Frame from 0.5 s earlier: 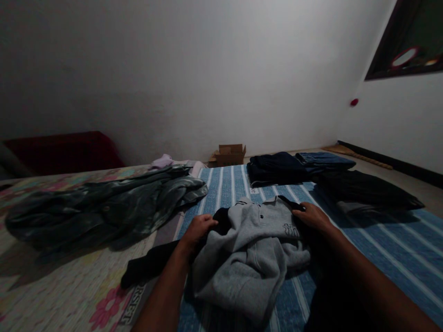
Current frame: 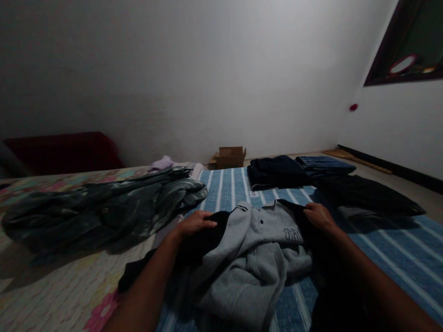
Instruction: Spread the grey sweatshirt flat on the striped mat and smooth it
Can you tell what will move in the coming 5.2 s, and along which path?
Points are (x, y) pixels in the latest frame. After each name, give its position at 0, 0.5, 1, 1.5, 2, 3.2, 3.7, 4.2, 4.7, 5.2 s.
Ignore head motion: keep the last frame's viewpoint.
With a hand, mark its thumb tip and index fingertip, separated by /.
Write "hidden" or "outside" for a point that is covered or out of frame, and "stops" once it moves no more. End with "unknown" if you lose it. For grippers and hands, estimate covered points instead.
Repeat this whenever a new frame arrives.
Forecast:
grey sweatshirt with black sleeves: (253, 256) (245, 236) (244, 247) (247, 245) (248, 245) (249, 263) (248, 271) stops
left hand: (218, 225)/(219, 223) (197, 190)/(200, 180) (204, 233)/(202, 235) (215, 262)/(213, 264) (221, 265)/(221, 250) (176, 300)/(181, 272) (174, 325)/(169, 296) (188, 305)/(181, 270) outside/(239, 294) (241, 304)/(244, 293)
right hand: (303, 208)/(303, 213) (298, 183)/(295, 182) (287, 221)/(284, 220) (296, 274)/(283, 254) (286, 255)/(278, 250) (329, 290)/(312, 257) outside/(309, 283) (321, 295)/(307, 272) outside/(262, 318) (283, 318)/(269, 291)

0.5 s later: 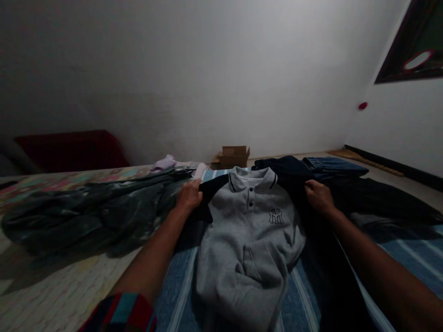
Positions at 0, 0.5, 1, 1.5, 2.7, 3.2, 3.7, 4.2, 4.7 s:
grey sweatshirt with black sleeves: (249, 242) (249, 254) (252, 252) (253, 252) (254, 273) (253, 281) stops
left hand: (200, 193)/(203, 183) (207, 239)/(205, 241) (219, 273)/(216, 275) (225, 277)/(225, 260) (175, 319)/(182, 283) outside/(169, 308) (188, 322)/(182, 280) outside/(244, 308) (247, 323)/(250, 310)
right hand: (306, 188)/(302, 185) (297, 230)/(293, 228) (306, 289)/(291, 265) (295, 266)/(285, 260) (347, 313)/(325, 271) outside/(322, 300) (338, 319)/(321, 290) outside outside/(277, 307)

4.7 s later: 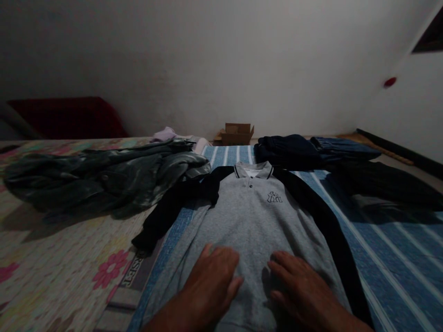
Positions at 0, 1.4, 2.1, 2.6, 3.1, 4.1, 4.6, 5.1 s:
left hand: (238, 279)/(241, 268) (260, 207)/(263, 209) (296, 223)/(297, 229) unknown
right hand: (277, 293)/(266, 268) (278, 245)/(271, 234) (283, 238)/(275, 233) (281, 236)/(277, 237) (283, 237)/(278, 239) (299, 303)/(292, 308) unknown

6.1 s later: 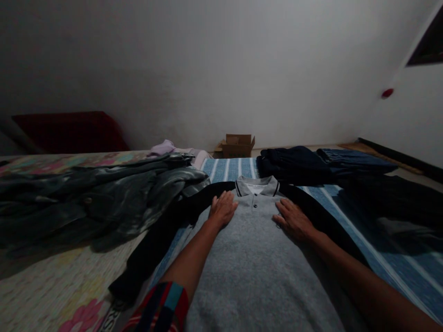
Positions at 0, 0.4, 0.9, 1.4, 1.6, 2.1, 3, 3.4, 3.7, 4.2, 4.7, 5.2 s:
grey sweatshirt with black sleeves: (254, 261) (254, 261) (254, 261) (256, 251) (257, 251) (256, 249) (254, 247) (253, 251) stops
left hand: (237, 203)/(236, 196) (245, 206)/(238, 196) (249, 205)/(240, 195) (249, 207)/(240, 196) (249, 207)/(239, 197) (249, 207)/(239, 197) (250, 208)/(246, 200) (250, 209)/(244, 199) (244, 209)/(235, 199) (235, 215)/(227, 204) (226, 224)/(220, 211) (221, 229)/(215, 218)
right hand: (274, 216)/(275, 206) (276, 211)/(275, 205) (280, 199)/(279, 200) (268, 180)/(275, 184) (268, 184)/(274, 185) (263, 185)/(267, 184) (264, 176)/(267, 177) (254, 207)/(255, 203) (263, 218)/(268, 203) (275, 222)/(279, 208) (280, 231)/(285, 213) (283, 236)/(288, 217)

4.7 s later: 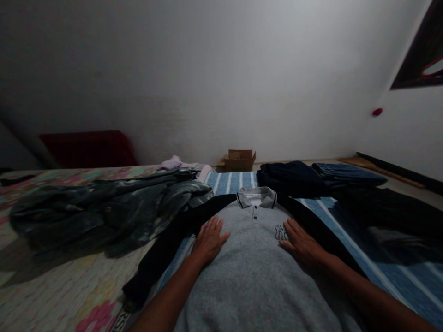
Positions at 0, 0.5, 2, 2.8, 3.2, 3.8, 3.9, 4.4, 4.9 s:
left hand: (228, 234)/(222, 222) (223, 238)/(218, 228) (256, 228)/(256, 220) (254, 231)/(256, 222) (256, 231)/(258, 223) (257, 229)/(261, 226) stops
right hand: (280, 241)/(284, 224) (282, 245)/(287, 228) (279, 235)/(281, 234) (256, 216)/(259, 221) (258, 217)/(260, 220) (260, 219)/(262, 221) (260, 219)/(263, 221) (259, 221)/(262, 224) (261, 223)/(262, 224)

